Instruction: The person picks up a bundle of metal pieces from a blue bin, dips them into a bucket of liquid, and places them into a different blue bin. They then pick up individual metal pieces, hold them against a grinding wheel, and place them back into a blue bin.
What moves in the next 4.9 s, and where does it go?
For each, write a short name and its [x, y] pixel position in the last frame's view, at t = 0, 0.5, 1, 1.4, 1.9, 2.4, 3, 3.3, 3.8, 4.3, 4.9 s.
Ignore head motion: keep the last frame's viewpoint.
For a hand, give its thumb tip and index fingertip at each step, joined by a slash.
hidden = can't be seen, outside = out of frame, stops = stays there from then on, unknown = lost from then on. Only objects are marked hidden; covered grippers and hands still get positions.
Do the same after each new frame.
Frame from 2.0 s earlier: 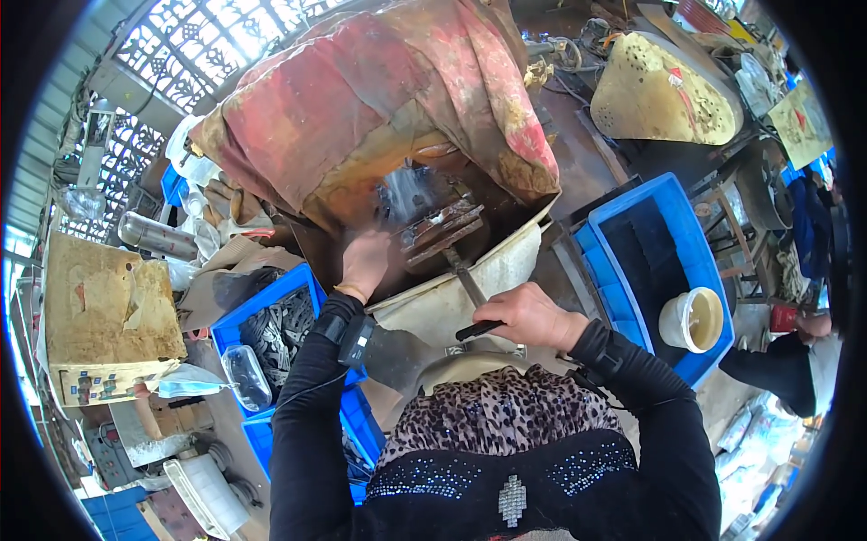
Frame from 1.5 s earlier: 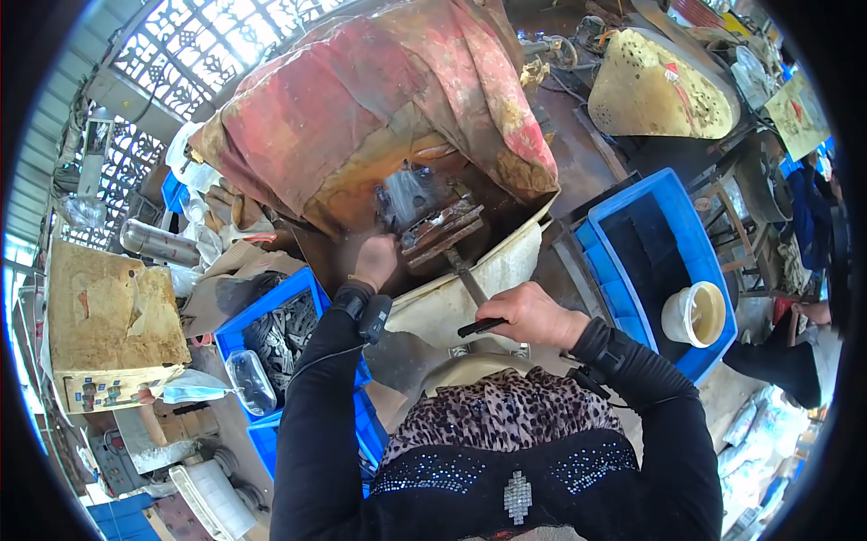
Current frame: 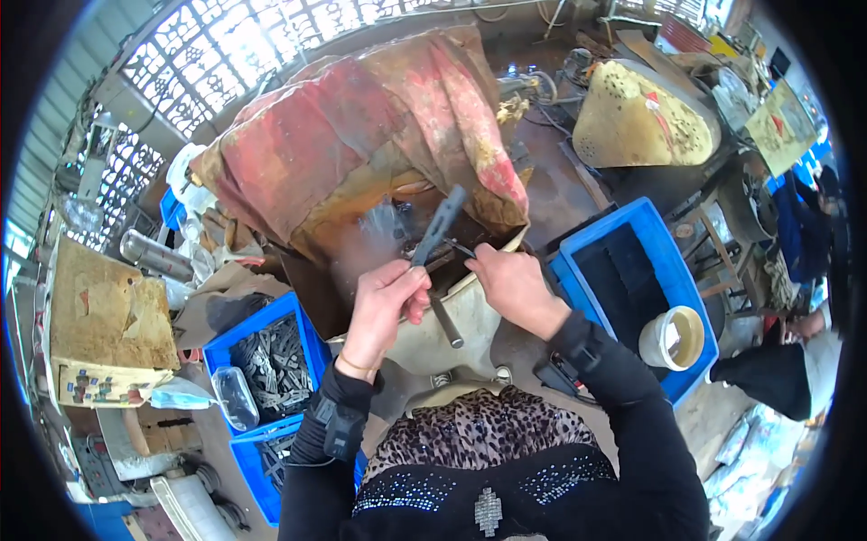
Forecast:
bundle of dark flat metal pieces: [465, 250] [507, 227] [487, 226] [497, 230] [491, 237] [460, 309] [453, 352] [453, 355] [372, 174] [349, 135] [377, 146]
hinged metal grinding jig with lever handle: [423, 266] [423, 266] [423, 266] [423, 266] [423, 266] [423, 266] [418, 266] [417, 267] [369, 231] [359, 225] [345, 226]
dark flat metal blade: [438, 229] [468, 233] [437, 236] [349, 235] [363, 237] [391, 241] [406, 253] [404, 258] hidden hidden hidden
left hand: [423, 273]/[430, 289] [453, 273]/[450, 276] [446, 270]/[451, 252] [350, 261]/[351, 243] [357, 258]/[363, 245] [372, 257]/[379, 246] [380, 265]/[394, 255] [375, 272]/[388, 260] [344, 296]/[345, 283] stops
right hand: [484, 266]/[489, 262] [489, 232]/[486, 227] [472, 235]/[469, 223] [489, 238]/[482, 232] [481, 254]/[478, 252] [455, 319]/[459, 311] [461, 359]/[451, 342] [466, 357]/[453, 341] [367, 187]/[374, 176] [350, 153]/[357, 149] [374, 162]/[382, 156]

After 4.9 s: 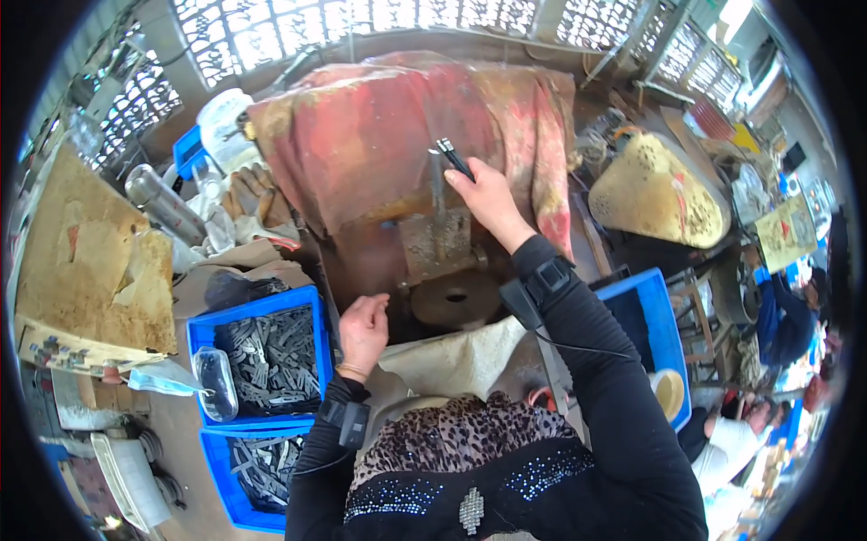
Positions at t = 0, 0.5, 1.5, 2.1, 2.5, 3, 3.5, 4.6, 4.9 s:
bundle of dark flat metal pieces: [455, 160] [508, 275] hidden [437, 299] [467, 242] [458, 253] [414, 217] [386, 240] [374, 258]
left hand: [380, 305]/[384, 297] [470, 284]/[477, 276] [510, 263]/[508, 249] [449, 237]/[439, 233] [457, 254]/[469, 240] [441, 255]/[449, 231] [464, 253]/[469, 247] [425, 275]/[425, 266] [452, 283]/[444, 272]
right hand: [450, 176]/[456, 171] [503, 298]/[495, 293] [486, 282]/[491, 278] [437, 310]/[442, 300] [457, 260]/[463, 255] [444, 276]/[452, 263] [438, 236]/[447, 232] [389, 258]/[401, 252] [394, 265]/[403, 261]

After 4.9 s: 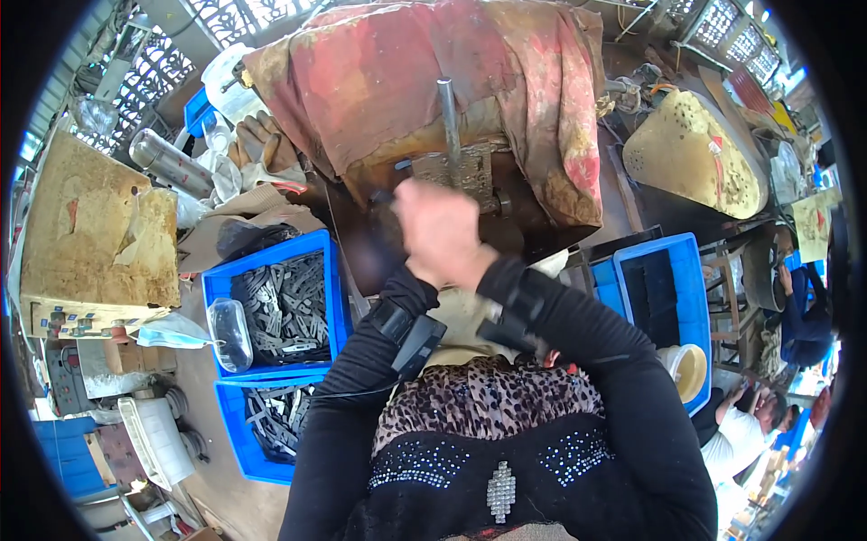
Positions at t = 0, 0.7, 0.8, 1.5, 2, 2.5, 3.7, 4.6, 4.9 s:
bundle of dark flat metal pieces: [385, 197] [377, 228] [424, 166] [419, 131] [437, 71] [486, 162] [538, 223] [635, 257] [636, 264]
hinged metal grinding jig with lever handle: [454, 173] [454, 173] [454, 173] [454, 173] [438, 166] [455, 201] [481, 238] stops
left hand: [473, 229]/[465, 216] [438, 228]/[440, 221] [448, 226]/[452, 217] [447, 225]/[455, 217] [409, 227]/[415, 217] [399, 230]/[401, 218] [411, 209]/[419, 199] stops
right hand: [406, 205]/[416, 201] [396, 219]/[405, 217] [420, 192]/[429, 193] [430, 146]/[441, 132] [439, 89]/[451, 76] [482, 181]/[490, 167] [529, 244]/[521, 239] [630, 266]/[626, 271] [624, 273]/[626, 274]

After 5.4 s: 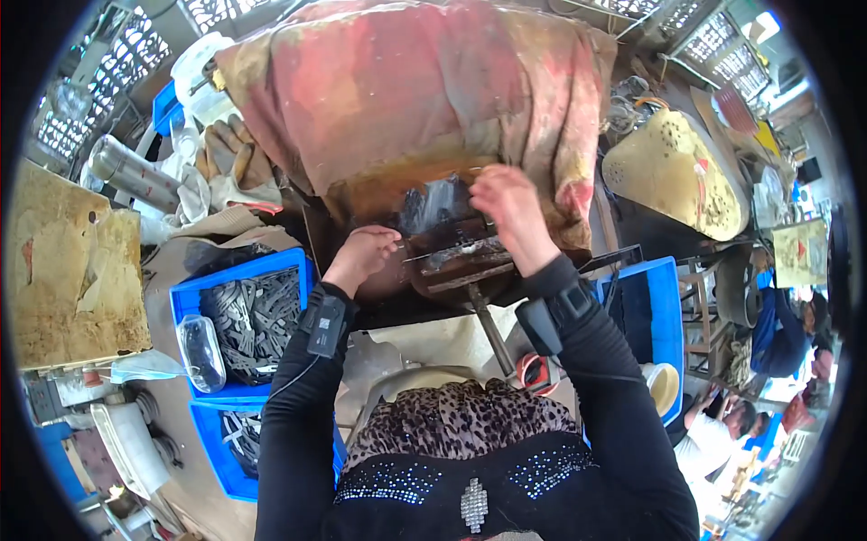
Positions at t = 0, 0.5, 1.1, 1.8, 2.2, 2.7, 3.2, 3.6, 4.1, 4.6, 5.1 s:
left hand: [392, 236]/[398, 236] [411, 239]/[414, 243] [421, 241]/[419, 234] [398, 232]/[404, 223] [422, 227]/[426, 221] [417, 244]/[420, 240] [391, 192]/[383, 191] [393, 198]/[370, 185] [427, 238]/[427, 229] [423, 256]/[427, 244] [399, 254]/[403, 244]
right hand: [487, 178]/[483, 173] [423, 193]/[413, 192] [383, 267]/[356, 249] [333, 238]/[332, 233] [350, 229]/[360, 237] [390, 190]/[401, 190] [396, 232]/[395, 225] [400, 273]/[400, 270] [410, 257]/[385, 222] [451, 257]/[439, 216] [505, 305]/[494, 288]

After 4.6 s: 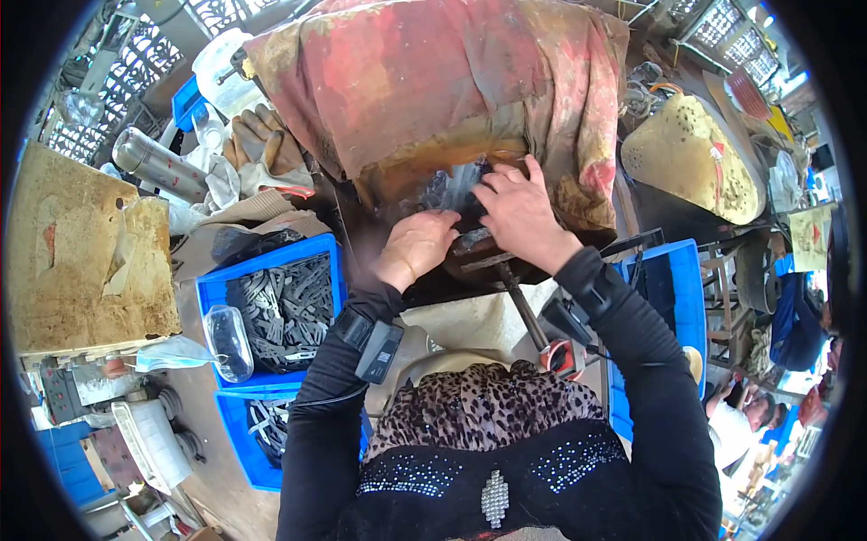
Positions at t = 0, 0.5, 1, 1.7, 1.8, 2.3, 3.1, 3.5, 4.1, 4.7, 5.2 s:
bundle of dark flat metal pieces: [633, 242] [633, 242] [637, 274] [616, 250] [598, 252] [580, 273] [577, 259] [577, 270] [569, 266] [563, 275] [580, 275]
dark flat metal blade: hidden hidden hidden hidden hidden hidden hidden hidden [446, 254] [487, 235] [467, 222]
left hand: [451, 239]/[454, 227] [427, 237]/[430, 228] [411, 249]/[417, 242] [290, 310]/[290, 304] [294, 316]/[294, 310] [294, 316]/[295, 310] [289, 411]/[289, 407] [295, 405]/[292, 399] [402, 281]/[407, 265] [452, 292]/[470, 268] [429, 243]/[427, 245]
right hand: [479, 237]/[465, 197] [534, 281]/[523, 265] [644, 277]/[650, 277] [607, 255]/[604, 253] [590, 255]/[589, 252] [569, 279]/[567, 276] [567, 266]/[567, 265] [567, 276]/[564, 277] [569, 274]/[550, 263] [541, 287]/[540, 283] [561, 282]/[560, 285]

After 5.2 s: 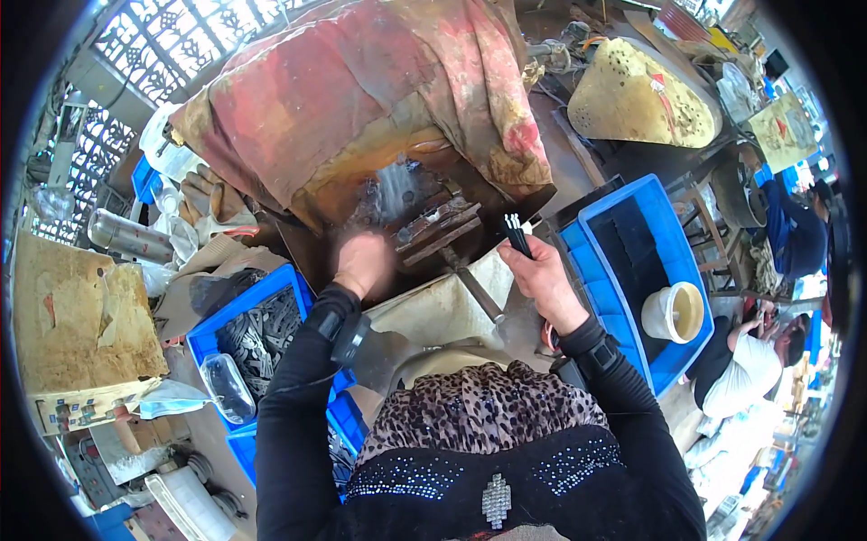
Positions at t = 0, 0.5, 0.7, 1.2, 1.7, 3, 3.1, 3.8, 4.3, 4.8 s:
bundle of dark flat metal pieces: [518, 237] [484, 228] [468, 217] [476, 205] [510, 248] [401, 116] [383, 100] [373, 77] [471, 228] [481, 223]
hinged metal grinding jig with lever handle: [436, 231] [436, 231] [436, 231] [436, 231] [436, 231] [401, 195] stops
dark flat metal blade: [410, 220] [389, 209] [402, 195] [435, 221] [395, 205] hidden hidden hidden hidden hidden
left hand: [380, 249]/[379, 251] [378, 244]/[371, 252] [393, 238]/[387, 250] [432, 244]/[432, 238] [374, 227]/[383, 207] [359, 267]/[358, 249] [358, 267]/[358, 253] [365, 265]/[362, 252] stops
right hand: [502, 249]/[503, 253] [474, 223]/[465, 218] [458, 212]/[450, 204] [468, 205]/[462, 191] [491, 268]/[489, 251] [389, 142]/[398, 130] [371, 120]/[382, 110] [361, 95]/[373, 88] [467, 232]/[458, 223] [472, 228]/[471, 219]

